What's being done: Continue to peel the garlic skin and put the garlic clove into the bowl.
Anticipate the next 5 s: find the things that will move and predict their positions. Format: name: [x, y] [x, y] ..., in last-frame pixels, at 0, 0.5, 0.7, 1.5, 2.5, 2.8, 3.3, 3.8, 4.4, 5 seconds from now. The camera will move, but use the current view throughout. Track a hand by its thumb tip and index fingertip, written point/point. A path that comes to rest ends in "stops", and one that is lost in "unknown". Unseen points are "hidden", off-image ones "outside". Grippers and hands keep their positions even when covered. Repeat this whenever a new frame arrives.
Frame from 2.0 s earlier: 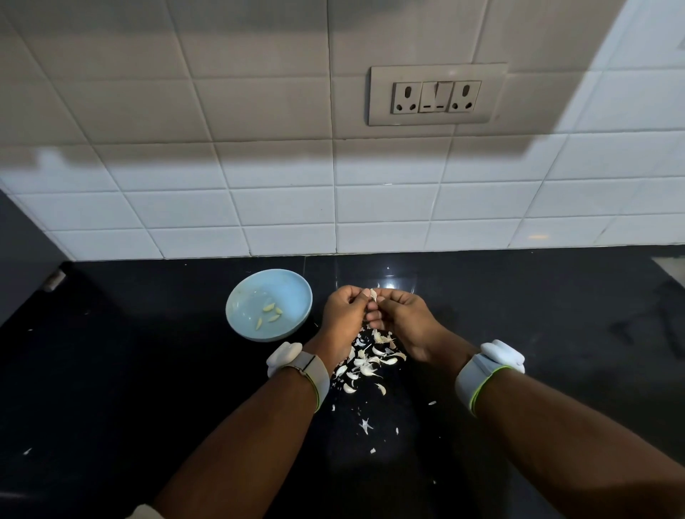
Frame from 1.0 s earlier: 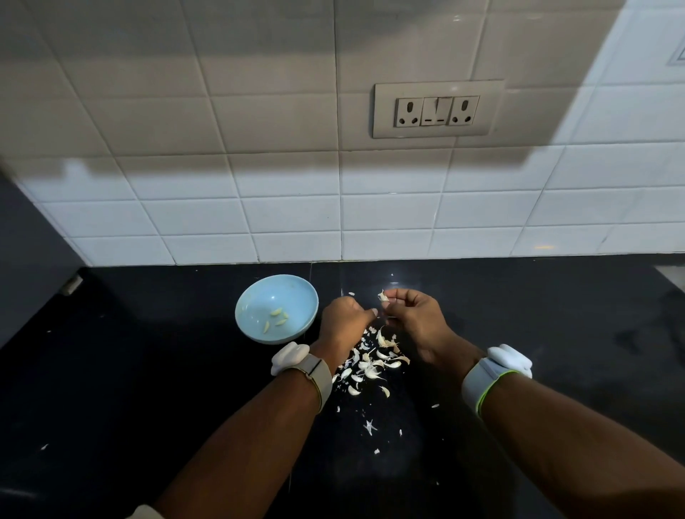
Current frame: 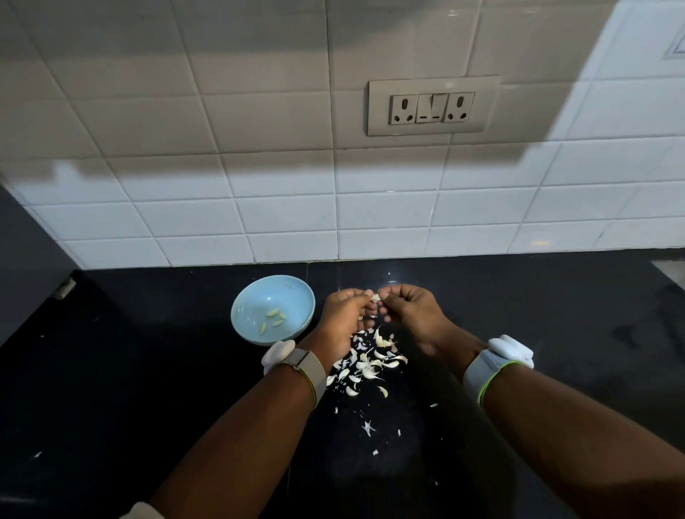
left hand: [371, 294]/[375, 299] [369, 288]/[370, 303] [360, 308]/[370, 302] [366, 290]/[374, 299] [366, 291]/[372, 294] [366, 293]/[371, 299] [375, 300]/[375, 309] [374, 291]/[376, 293] [368, 289]/[371, 290] [375, 296]/[378, 297]
right hand: [381, 295]/[377, 297] [381, 300]/[381, 290] [385, 299]/[386, 290] [380, 295]/[371, 298] [377, 298]/[371, 297] [380, 291]/[376, 291] [388, 294]/[385, 293] [384, 296]/[378, 295] [388, 301]/[390, 306] [381, 291]/[378, 296]

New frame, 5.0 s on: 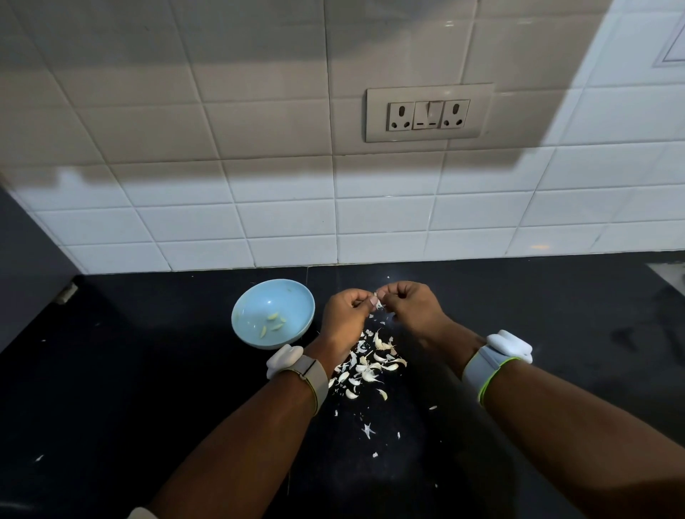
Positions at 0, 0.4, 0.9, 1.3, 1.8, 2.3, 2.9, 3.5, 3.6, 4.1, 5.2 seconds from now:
left hand: [374, 299]/[377, 300] [368, 290]/[373, 289] [369, 289]/[373, 286] [374, 303]/[365, 313] [373, 293]/[379, 299] [371, 296]/[376, 297] [368, 291]/[377, 301] [363, 296]/[370, 304] [363, 294]/[368, 301] [371, 293]/[375, 291] [370, 288]/[373, 291]

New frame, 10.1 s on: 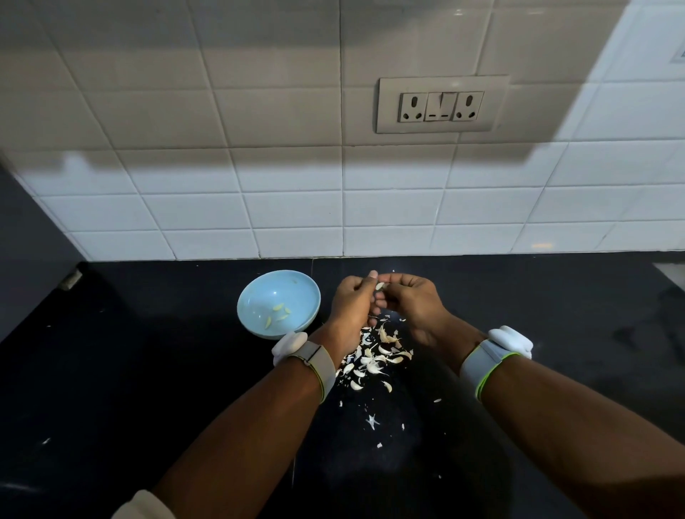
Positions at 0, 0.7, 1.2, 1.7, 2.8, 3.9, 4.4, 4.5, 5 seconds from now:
garlic clove: [380, 286] [372, 280] [358, 280] hidden [295, 301] stops
garlic clove: hidden hidden hidden hidden hidden hidden [401, 316] [397, 310] [387, 293]
left hand: [375, 278]/[374, 290] [365, 274]/[371, 290] [350, 270]/[358, 288] [276, 263]/[279, 292] [354, 319]/[353, 333] [389, 319]/[386, 327] [388, 309]/[390, 317] [392, 305]/[392, 314] [385, 292]/[388, 297]
right hand: [384, 289]/[378, 283] [391, 289]/[392, 275] [361, 285]/[354, 285] [309, 302]/[305, 298] [377, 333]/[374, 334] [414, 335]/[410, 326] [404, 320]/[402, 320] [400, 315]/[399, 314] [388, 301]/[389, 297]

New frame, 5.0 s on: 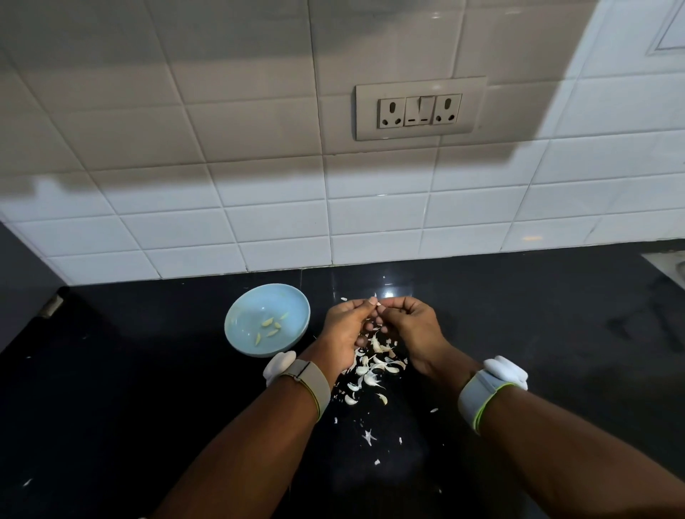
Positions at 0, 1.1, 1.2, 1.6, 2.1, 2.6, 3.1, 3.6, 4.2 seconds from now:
garlic clove: [377, 303] [374, 294] [374, 293] [385, 284] [386, 285] [380, 291] [378, 294] stops
left hand: [375, 302]/[378, 307] [369, 300]/[373, 300] [369, 298]/[374, 298] [362, 298]/[364, 301] [375, 308]/[376, 310] [375, 292]/[378, 297] [373, 296]/[376, 300] [379, 298]/[381, 300] [374, 294]/[377, 302]
right hand: [378, 311]/[379, 307] [378, 302]/[372, 292] [377, 299]/[371, 291] [386, 288]/[383, 282] [389, 289]/[385, 282] [385, 297]/[379, 291] [384, 289]/[378, 298] [385, 296]/[383, 310] [378, 291]/[375, 295]

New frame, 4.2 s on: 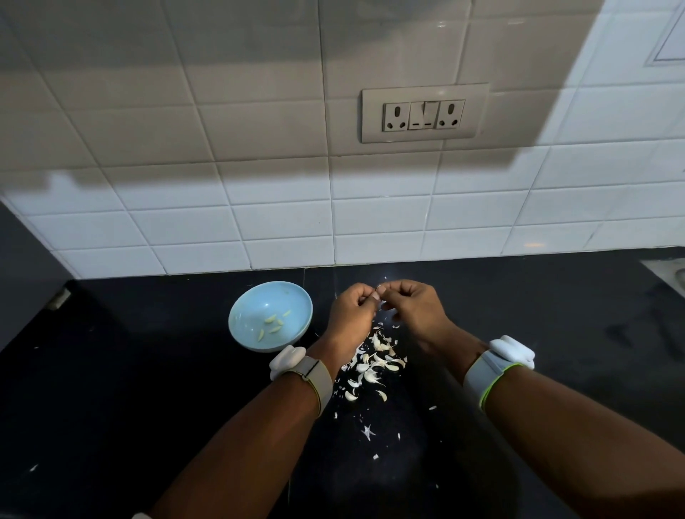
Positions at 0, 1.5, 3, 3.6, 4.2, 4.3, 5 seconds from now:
right hand: [380, 289]/[377, 293] [379, 294]/[373, 288] [387, 294]/[386, 305] [385, 293]/[379, 302] [384, 290]/[378, 281] [379, 290]/[372, 288] [384, 289]/[381, 284]

